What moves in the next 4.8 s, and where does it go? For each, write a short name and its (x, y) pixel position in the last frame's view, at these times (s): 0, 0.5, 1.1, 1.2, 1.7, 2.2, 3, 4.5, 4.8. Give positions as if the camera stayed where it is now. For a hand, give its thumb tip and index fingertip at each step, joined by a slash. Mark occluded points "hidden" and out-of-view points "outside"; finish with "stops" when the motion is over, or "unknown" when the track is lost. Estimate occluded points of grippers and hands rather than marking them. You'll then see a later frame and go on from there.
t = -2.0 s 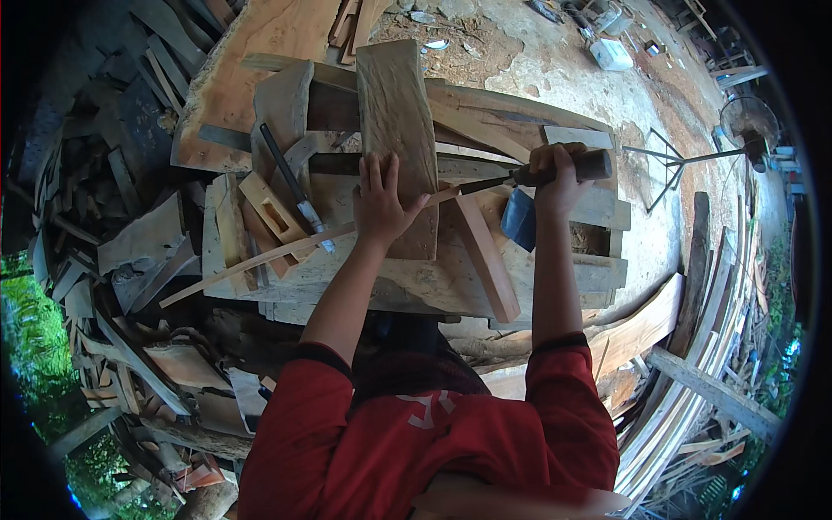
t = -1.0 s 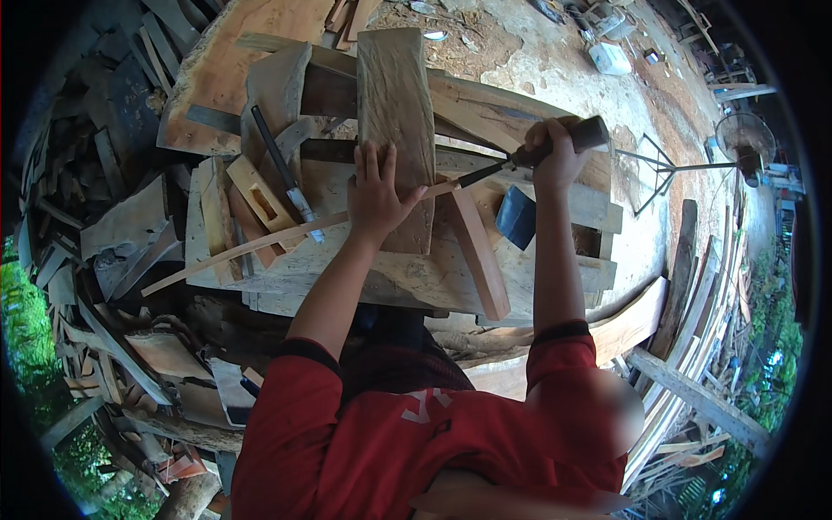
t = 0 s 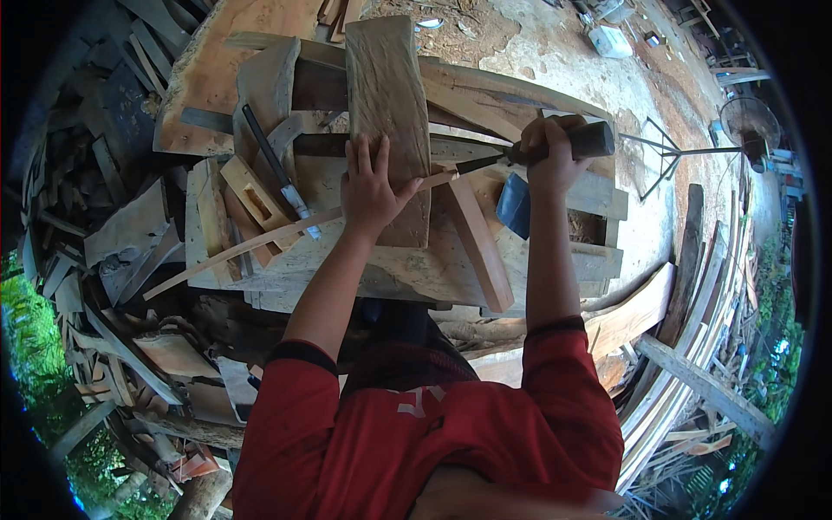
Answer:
long thin wooden strip: (299, 226) (293, 227) (289, 227) (288, 228) (294, 226) (293, 226) (300, 224) (403, 129) (403, 126)
narrow chisel with dark wooden handle: (523, 153) (520, 157) (564, 204) (559, 211) (526, 231) (535, 236) (535, 236) (467, 248) (448, 222)
left hand: (416, 179)/(384, 138) (416, 178)/(384, 136) (419, 177)/(385, 135) (417, 177)/(383, 135) (413, 177)/(382, 137) (411, 178)/(380, 138) (409, 176)/(382, 137) (397, 135)/(356, 122) (392, 134)/(368, 112)
right hand: (546, 120)/(553, 125) (539, 127)/(548, 132) (590, 185)/(592, 188) (588, 191)/(591, 194) (510, 259)/(507, 245) (524, 274)/(509, 262) (547, 266)/(560, 241) (459, 269)/(471, 244) (448, 243)/(458, 205)

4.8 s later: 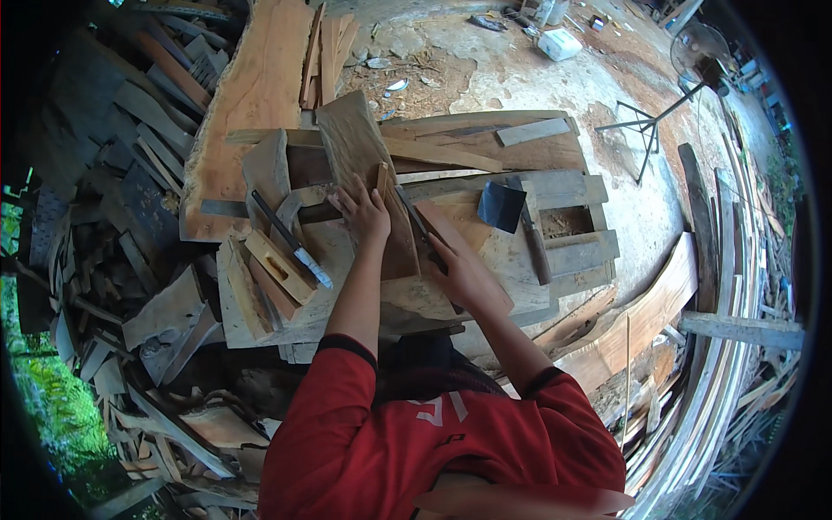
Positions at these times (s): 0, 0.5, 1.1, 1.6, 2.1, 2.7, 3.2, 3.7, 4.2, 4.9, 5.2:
long thin wooden strip: (381, 182) (380, 182) (381, 179) (381, 180) (383, 183) (380, 178) (374, 299) (372, 302) (373, 288) stops
narrow chisel with dark wooden handle: (429, 247) (414, 242) (418, 247) (420, 242) (444, 248) (414, 249) (405, 252) (394, 255) (393, 257) (388, 247) (397, 254)
left hand: (374, 191)/(351, 178) (376, 195)/(369, 181) (376, 194)/(366, 180) (375, 195)/(358, 180) (379, 199)/(340, 193) (371, 193)/(350, 186) (374, 196)/(367, 184) stops
right hand: (434, 265)/(434, 232) (418, 265)/(418, 237) (416, 265)/(422, 242) (422, 253)/(427, 253) (432, 258)/(440, 261) (408, 252)/(418, 266) (398, 259)/(411, 269) (388, 256)/(397, 273) (384, 260)/(400, 271) (383, 249)/(381, 272) (387, 260)/(408, 267)

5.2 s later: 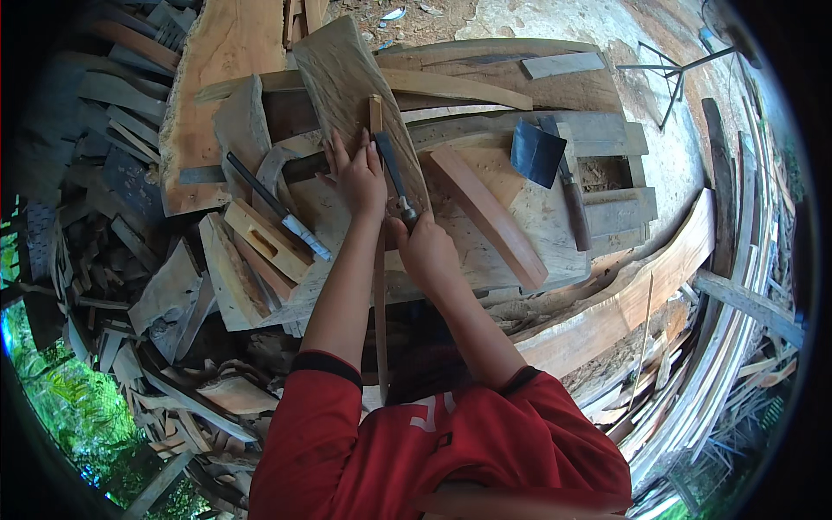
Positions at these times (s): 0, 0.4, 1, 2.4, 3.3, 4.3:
long thin wooden strip: (380, 253) (380, 251) hidden (383, 128) (387, 268) (380, 119)
narrow chisel with dark wooden handle: (408, 214) (437, 171) (430, 210) (431, 198) (409, 205) (410, 181)
right hand: (396, 222)/(422, 228) (428, 193)/(456, 188) (425, 234)/(442, 202) (432, 210)/(431, 201) (402, 217)/(414, 203) (421, 180)/(404, 201)

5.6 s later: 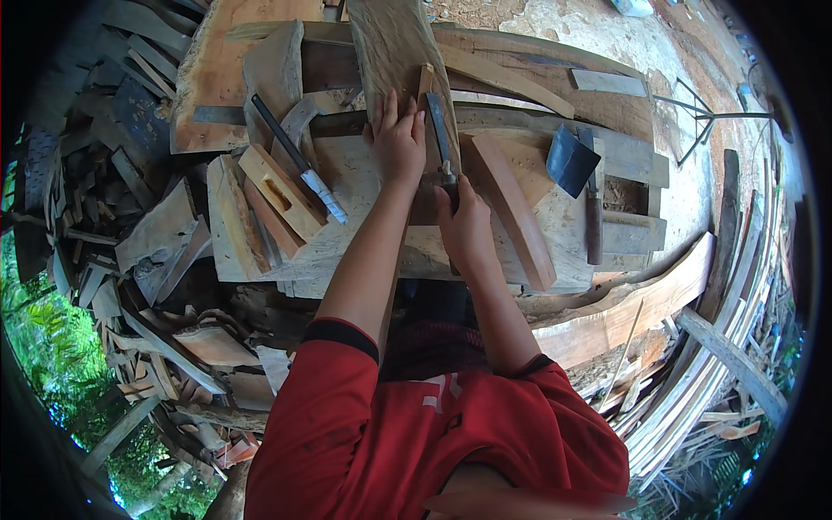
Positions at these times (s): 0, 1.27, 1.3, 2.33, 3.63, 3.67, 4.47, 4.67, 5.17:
long thin wooden strip: (398, 266) (398, 246) (398, 247) (400, 225) (425, 81) (429, 75) (259, 296) (260, 295) (269, 221)
narrow chisel with dark wooden handle: (447, 177) (460, 170) (461, 171) (528, 195) (555, 221) stops
hacksaw blade with white wrapped handle: (299, 161) (299, 161) (299, 161) (299, 161) (299, 161) (299, 161) (285, 160) (289, 148) (523, 76)
left hand: (420, 116)/(413, 102) (420, 116)/(414, 105) (420, 117)/(414, 106) (419, 113)/(412, 103) (412, 103)/(408, 106) (421, 106)/(416, 109) (350, 233)/(342, 204) (343, 254)/(335, 224) (380, 176)/(381, 146)
right hand: (440, 191)/(460, 175) (455, 188)/(473, 167) (456, 188)/(476, 165) (521, 207)/(524, 202) (551, 235)/(561, 220) (541, 235)/(550, 218) (308, 181)/(308, 167) (318, 178)/(318, 166) (533, 147)/(521, 152)

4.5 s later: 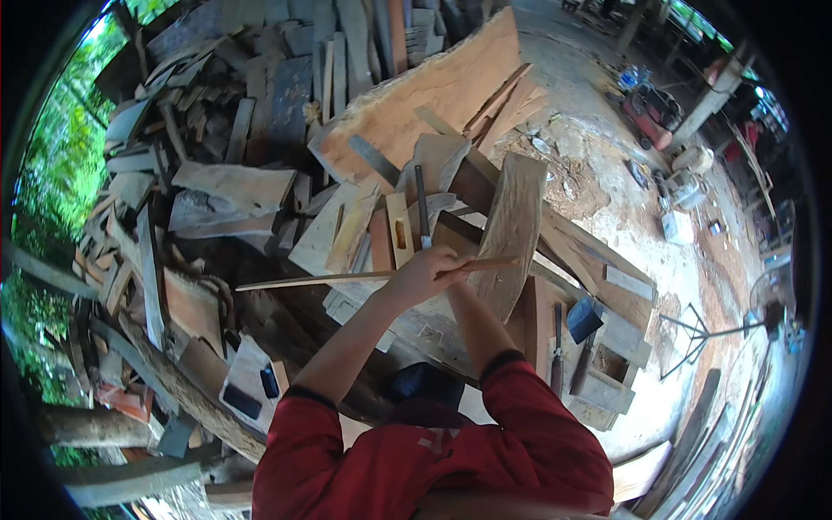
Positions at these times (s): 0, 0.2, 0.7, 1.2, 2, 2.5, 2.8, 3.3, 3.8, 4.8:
long thin wooden strip: (370, 276) (384, 272) (411, 240) (426, 249) (428, 253) stops
hacksaw blade with white wrapped handle: (422, 218) (424, 215) (585, 252) (573, 292) (547, 271) (540, 318) (545, 299) (547, 251) (550, 305) (555, 313)
left hand: (467, 277)/(472, 260) (461, 284)/(468, 265) (491, 263)/(500, 247) (515, 277)/(518, 265) (517, 256)/(511, 229) (512, 247)/(498, 223) unknown
right hand: (427, 242)/(431, 234) (427, 246)/(431, 240) (572, 295)/(562, 298) (551, 338)/(541, 339) (534, 316)/(532, 322) (528, 368)/(531, 366) (535, 348)/(533, 353) (536, 303)/(537, 305) (545, 362)/(546, 363) (558, 367)/(558, 368)

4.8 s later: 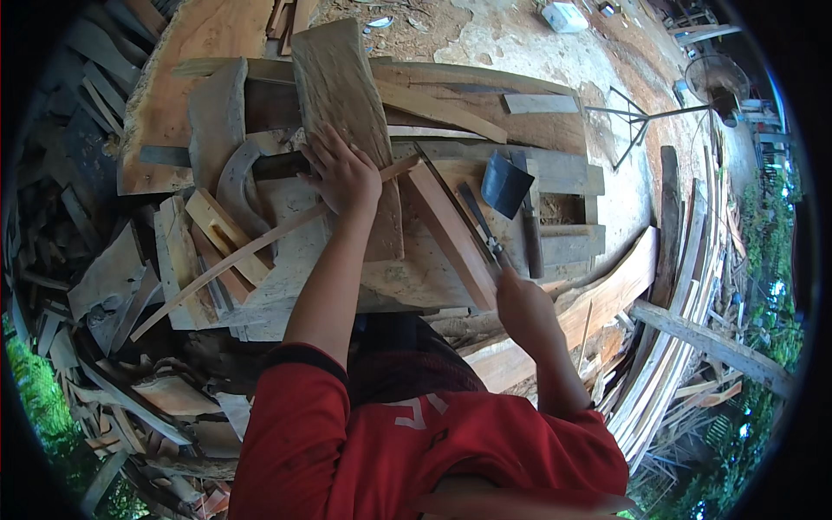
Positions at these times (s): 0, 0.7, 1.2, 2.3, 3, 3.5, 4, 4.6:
hacksaw blade with white wrapped handle: (462, 211) (452, 202) (464, 223) (447, 197) (427, 144) (445, 183) (446, 188) (449, 182)
right hand: (500, 278)/(501, 277) (499, 271)/(501, 271) (503, 295)/(506, 292) (490, 267)/(493, 268) (459, 217)/(463, 219) (481, 245)/(483, 247) (483, 242)/(490, 243) (487, 239)/(490, 241)

